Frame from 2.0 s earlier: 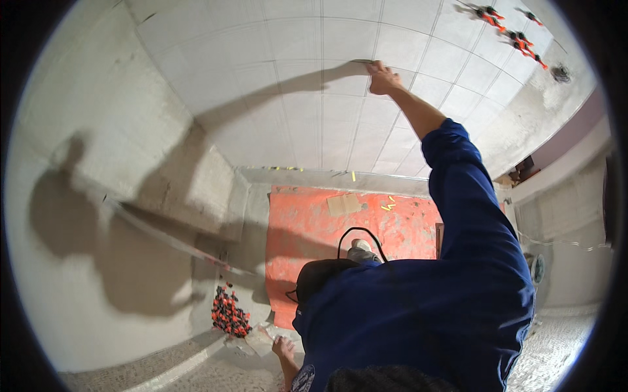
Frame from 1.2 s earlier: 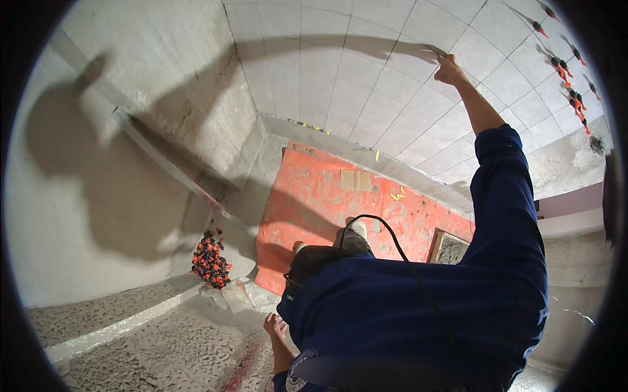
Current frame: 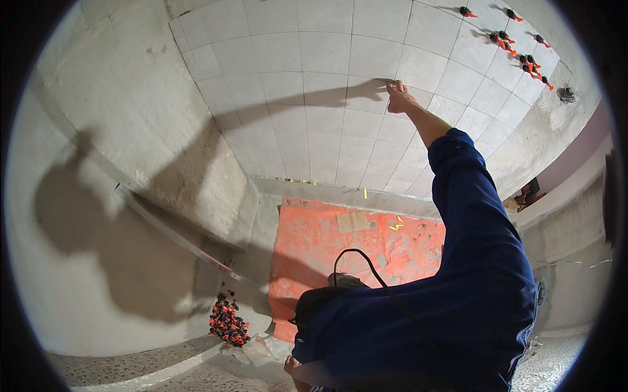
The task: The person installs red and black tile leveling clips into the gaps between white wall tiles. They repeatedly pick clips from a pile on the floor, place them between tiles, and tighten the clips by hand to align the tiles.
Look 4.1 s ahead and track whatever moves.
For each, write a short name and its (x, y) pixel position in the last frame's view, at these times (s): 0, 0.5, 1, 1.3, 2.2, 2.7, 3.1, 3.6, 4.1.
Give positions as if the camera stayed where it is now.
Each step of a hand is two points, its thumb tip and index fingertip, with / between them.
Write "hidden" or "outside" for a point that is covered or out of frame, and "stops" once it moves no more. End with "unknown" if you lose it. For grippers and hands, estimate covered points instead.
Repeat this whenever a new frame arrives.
left hand: (291, 357)/(294, 353) (296, 356)/(296, 355) (302, 355)/(299, 352) (304, 357)/(302, 355) (331, 329)/(333, 329) (320, 334)/(318, 334) (291, 345)/(289, 350) (246, 325)/(241, 328) (233, 319)/(227, 317)
right hand: (394, 107)/(388, 83) (395, 107)/(390, 82) (398, 104)/(391, 81) (398, 106)/(392, 81) (392, 235)/(389, 230) (385, 264)/(384, 264) (365, 272)/(362, 269) (341, 326)/(347, 307) (340, 338)/(343, 316)

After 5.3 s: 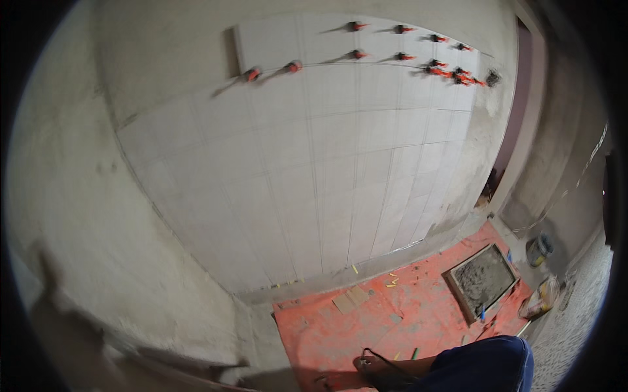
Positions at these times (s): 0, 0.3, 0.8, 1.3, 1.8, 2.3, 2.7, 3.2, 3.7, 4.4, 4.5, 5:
handful of red and black leveling clips: (321, 382) (346, 347) (337, 312) (317, 303) (306, 296) (345, 280) (337, 281) (341, 283) (346, 291) (356, 295) (355, 295) (362, 263)
left hand: (320, 374)/(321, 373) (342, 327)/(341, 330) (344, 301)/(338, 298) (320, 292)/(319, 293) (307, 282)/(308, 289) (345, 266)/(345, 271) (340, 265)/(339, 270) (345, 268)/(342, 271) (351, 276)/(348, 278) (355, 290)/(350, 286) (351, 291)/(346, 286) (363, 254)/(363, 257)
right hand: (358, 370)/(354, 360) (355, 320)/(341, 327) (346, 299)/(342, 299) (346, 294)/(341, 296) (440, 153)/(443, 145) (447, 54)/(443, 38) (435, 40)/(431, 33) (432, 36)/(428, 31) (469, 48)/(459, 39) (464, 50)/(457, 40) (475, 58)/(466, 43) (478, 102)/(474, 89)

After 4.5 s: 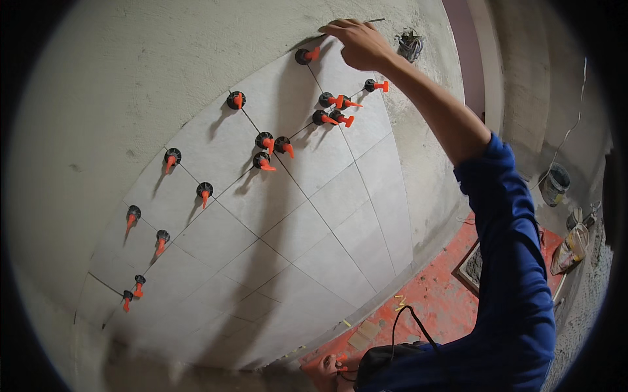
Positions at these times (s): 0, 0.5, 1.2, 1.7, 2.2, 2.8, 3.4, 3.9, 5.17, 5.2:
handful of red and black leveling clips: (339, 365) (332, 343) (385, 225) (395, 128) (398, 110) (398, 109) (399, 112) (403, 119) (394, 118) (394, 118)
left hand: (334, 363)/(328, 360) (330, 333)/(331, 336) (379, 217)/(382, 217) (376, 107)/(385, 105) (369, 93)/(383, 84) (372, 90)/(385, 85) (376, 94)/(383, 84) (378, 96)/(393, 92) (366, 90)/(384, 92) (366, 91)/(384, 92)
right hand: (352, 45)/(325, 29) (394, 114)/(380, 93) (383, 90)/(384, 89) (385, 93)/(388, 95) (386, 92)/(392, 94) (389, 93)/(397, 91) (386, 94)/(386, 79) (377, 85)/(392, 87) (387, 97)/(392, 94) (388, 97)/(393, 95)

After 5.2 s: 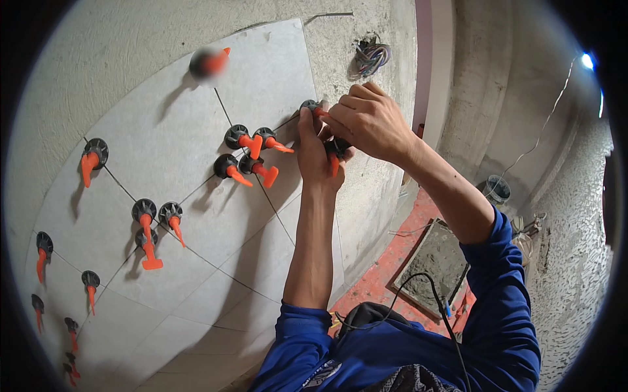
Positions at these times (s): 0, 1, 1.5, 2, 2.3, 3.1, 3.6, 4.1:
red and black tile leveling clip: (314, 111) (324, 105) (336, 256) (306, 298) (309, 315) (342, 337) (301, 390) outside
handful of red and black leveling clips: (336, 151) (345, 155) (334, 273) (305, 312) (316, 328) (353, 347) outside outside
left hand: (300, 111)/(325, 114) (309, 114)/(342, 110) (319, 250)/(332, 237) (292, 294)/(297, 288) (298, 316)/(304, 314) (339, 345)/(333, 340) outside outside
right hand: (331, 123)/(339, 120) (354, 118)/(346, 110) (342, 257)/(342, 254) (306, 129)/(313, 101) (309, 131)/(311, 101) (347, 332)/(336, 329) outside/(306, 391) outside

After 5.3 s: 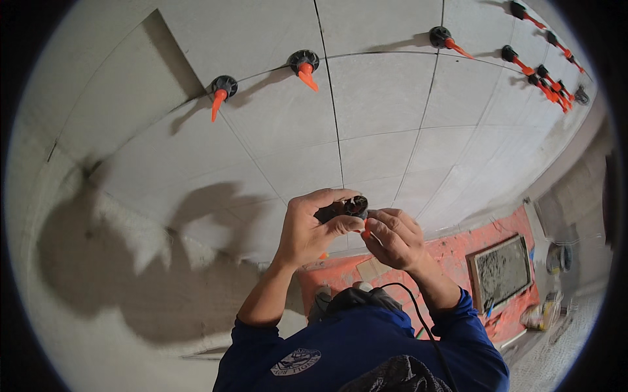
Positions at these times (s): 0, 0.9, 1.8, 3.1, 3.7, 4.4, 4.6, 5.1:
red and black tile leveling clip: (358, 210) (334, 211) (357, 203) outside outside outside outside outside
handful of red and black leveling clips: (329, 216) (303, 201) (295, 190) (127, 137) (93, 14) (83, 22) (117, 67) outside
left hand: (364, 227)/(357, 195) (326, 221)/(343, 195) (323, 199)/(333, 176) (126, 113)/(135, 106) unknown
right hand: (369, 229)/(371, 220) (334, 234)/(345, 224) (359, 223)/(360, 213) outside outside outside outside outside

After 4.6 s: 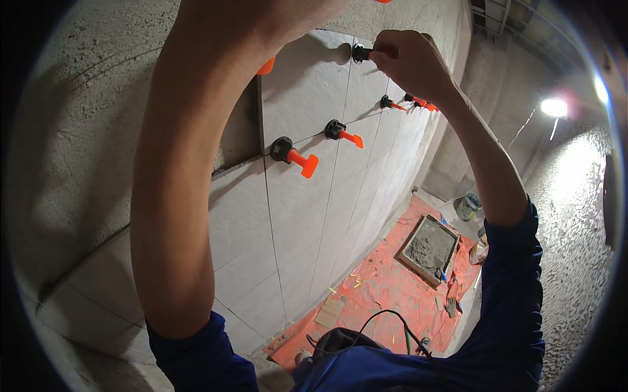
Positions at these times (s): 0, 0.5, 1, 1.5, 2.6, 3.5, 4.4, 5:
red and black tile leveling clip: (363, 54) (358, 52) (352, 52) (351, 54) (347, 54) stops
handful of red and black leveling clips: (267, 65) (370, 12) (330, 71) (324, 77) (338, 104) hidden (330, 79) (318, 74)
left hand: outside outside (307, 30)/(327, 23) (316, 49)/(323, 40) (337, 84)/(333, 54) (333, 66)/(324, 47) (335, 42)/(337, 41) (330, 48)/(327, 46)
right hand: (375, 53)/(380, 56) (378, 54)/(381, 59) (367, 55)/(370, 56) (366, 56)/(370, 68) (365, 51)/(358, 54) stops

